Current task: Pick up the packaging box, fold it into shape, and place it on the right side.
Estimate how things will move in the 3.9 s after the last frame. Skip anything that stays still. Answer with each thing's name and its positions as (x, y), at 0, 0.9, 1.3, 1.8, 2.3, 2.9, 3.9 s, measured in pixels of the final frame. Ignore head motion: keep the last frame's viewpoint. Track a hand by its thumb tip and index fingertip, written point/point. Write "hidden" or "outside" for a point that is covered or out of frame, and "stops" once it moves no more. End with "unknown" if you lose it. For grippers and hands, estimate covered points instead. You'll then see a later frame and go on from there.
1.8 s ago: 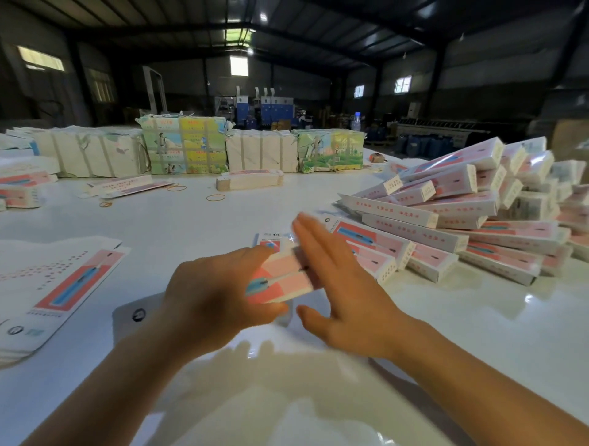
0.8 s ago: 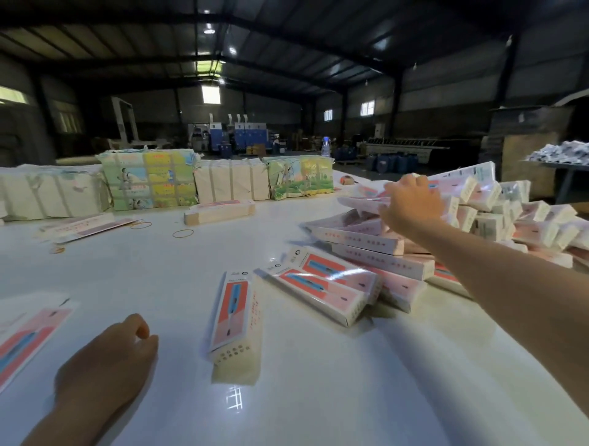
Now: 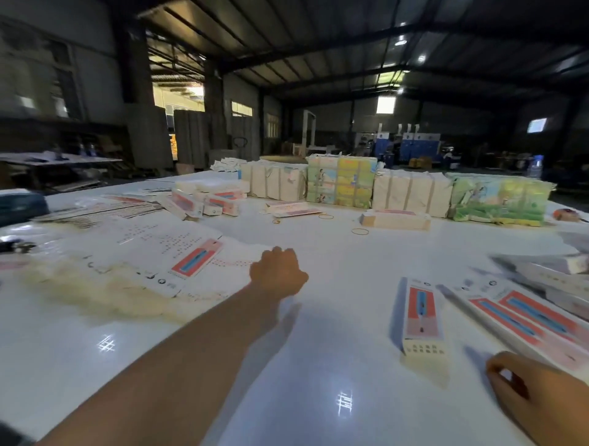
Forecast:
pink and white toothbrush box: (241, 270) (392, 310) (414, 341) (413, 335) (421, 342) (430, 319) (443, 332)
left hand: (304, 274)/(290, 260) (381, 273)/(393, 282) (414, 300)/(411, 313) (486, 390)/(455, 305) (472, 401)/(450, 318) (498, 358)/(456, 292) (516, 365)/(458, 288)
right hand: (496, 402)/(498, 398) (488, 355)/(489, 370) (543, 327)/(528, 335) (521, 355)/(490, 329) (515, 363)/(510, 352) (519, 319)/(515, 299) (522, 316)/outside

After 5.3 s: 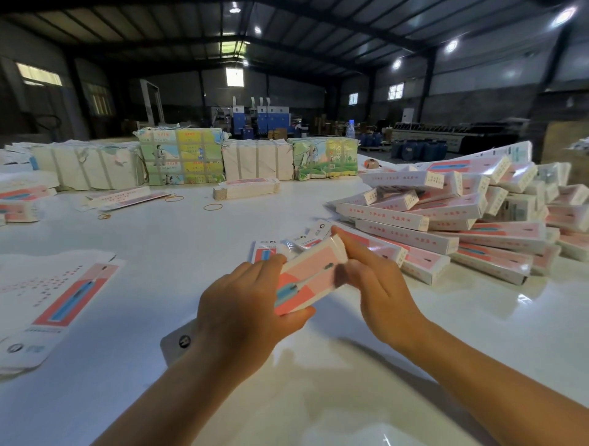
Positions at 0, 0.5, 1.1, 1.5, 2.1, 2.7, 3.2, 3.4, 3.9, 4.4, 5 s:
pink and white toothbrush box: (279, 292) (284, 294) (295, 204) (443, 162) (438, 167) stops
pink and white toothbrush box: (62, 300) (62, 300) (62, 300) (62, 300) (62, 300) (41, 300) (39, 301) (155, 250) (280, 296) (279, 303) (277, 302)
left hand: (305, 326)/(275, 272) (305, 322)/(273, 273) (163, 263)/(158, 286) (175, 298)/(169, 300) (187, 281)/(180, 294) (89, 309)/(13, 300) (43, 271)/(27, 272) (124, 242)/(144, 229) (240, 271)/(255, 280) (312, 336)/(284, 271) (317, 335)/(291, 258)
right hand: (344, 256)/(320, 233) (311, 273)/(311, 231) (341, 225)/(340, 198) (469, 168)/(469, 158) (324, 298)/(330, 305) (324, 299)/(317, 307) (322, 307)/(329, 314) (321, 307)/(330, 318) (352, 258)/(341, 269) (328, 293)/(316, 277) (337, 288)/(327, 283)

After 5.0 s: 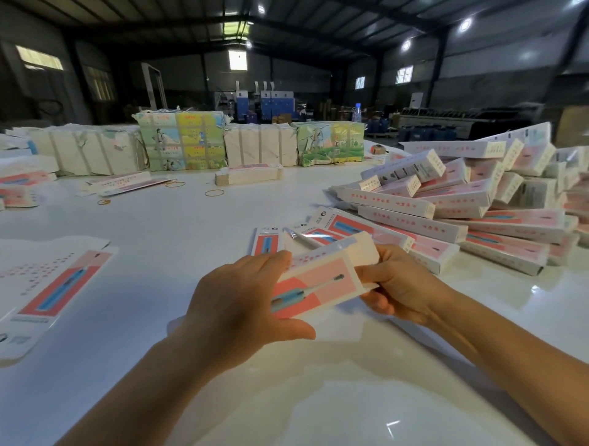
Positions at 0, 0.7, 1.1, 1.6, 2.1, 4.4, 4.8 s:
pink and white toothbrush box: (281, 294) (279, 284) (280, 289) (291, 287) (290, 291) (494, 134) (500, 133)
left hand: (323, 328)/(295, 247) (316, 293)/(288, 253) (320, 301)/(285, 246) (332, 302)/(296, 249) (327, 311)/(293, 251) (205, 276)/(217, 278) (217, 271)/(215, 275)
right hand: (343, 278)/(334, 272) (337, 253)/(332, 261) (337, 265)/(326, 260) (338, 248)/(340, 219) (343, 241)/(316, 251) (522, 133)/(529, 122) (364, 175)/(370, 196)

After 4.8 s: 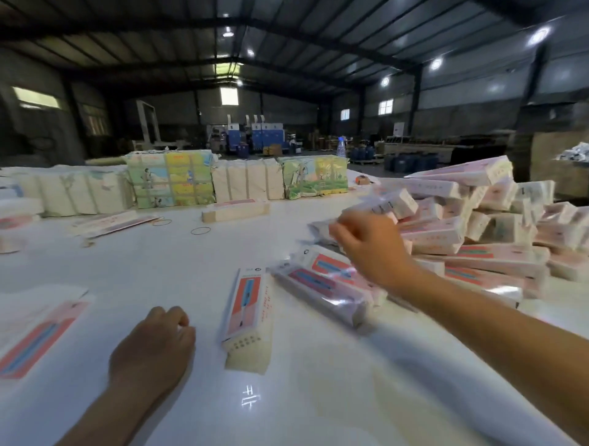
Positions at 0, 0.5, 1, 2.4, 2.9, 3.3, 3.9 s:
pink and white toothbrush box: (26, 340) (26, 340) (2, 358) (249, 331) (239, 331) (233, 334) (225, 319)
left hand: (191, 321)/(188, 326) (168, 323)/(169, 324) (21, 360)/outside (226, 304)/(233, 301) (273, 357)/(248, 289) (263, 367)/(244, 294) (260, 336)/(232, 288)
right hand: (330, 222)/(337, 242) (281, 333)/(286, 343) (284, 339)/(288, 350) (288, 311)/(282, 318) (299, 295)/(274, 290) (291, 335)/(275, 314) (318, 277)/(312, 280)

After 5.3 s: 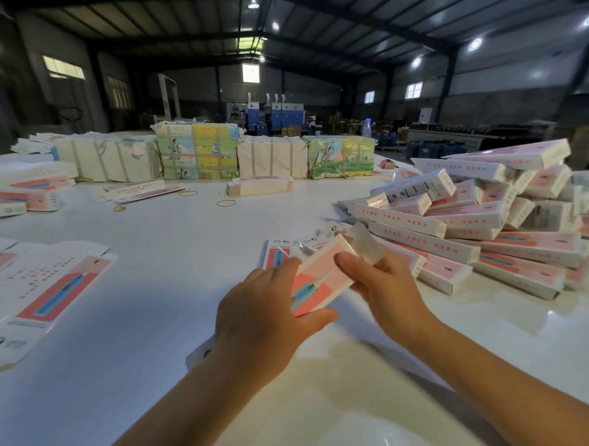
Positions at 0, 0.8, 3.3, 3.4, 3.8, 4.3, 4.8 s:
pink and white toothbrush box: (296, 294) (284, 295) (520, 143) stops
pink and white toothbrush box: (50, 293) (50, 293) (50, 293) (50, 293) (40, 290) (76, 266) (293, 296)
left hand: (346, 321)/(308, 246) (320, 315)/(286, 268) (248, 290)/(247, 285) (247, 288)/(247, 284) (104, 286)/(48, 264) (71, 254)/(56, 237) (260, 270)/(277, 276)
right hand: (335, 256)/(329, 252) (352, 252)/(335, 243) (348, 323)/(363, 322) (353, 326)/(365, 322) unknown

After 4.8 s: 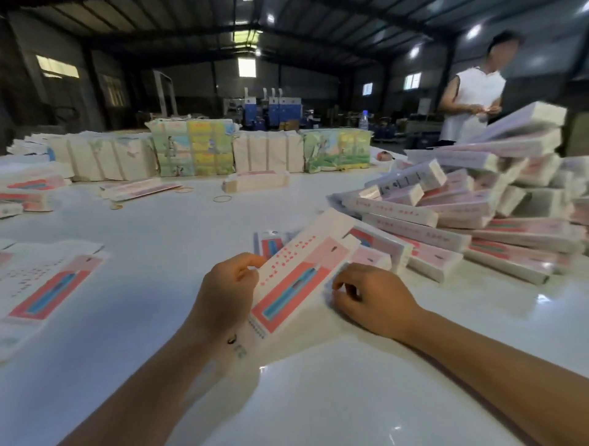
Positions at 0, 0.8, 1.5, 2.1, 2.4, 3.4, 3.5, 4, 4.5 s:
pink and white toothbrush box: (285, 285) (278, 278) (271, 287) (270, 285) (275, 293) (278, 297) stops
left hand: (255, 262)/(272, 267) (300, 308)/(277, 242) (290, 319)/(275, 266) (308, 310)/(283, 267) (307, 316)/(282, 268) (312, 310)/(283, 267) (312, 308)/(283, 262) (301, 332)/(275, 282) (315, 313)/(283, 257)
right hand: (329, 290)/(337, 294) (341, 248)/(322, 240) (344, 283)/(335, 277) (333, 257)/(321, 254) (330, 261)/(323, 245) (341, 240)/(309, 253) (338, 250)/(313, 253) (350, 258)/(323, 266) (312, 273)/(314, 234)

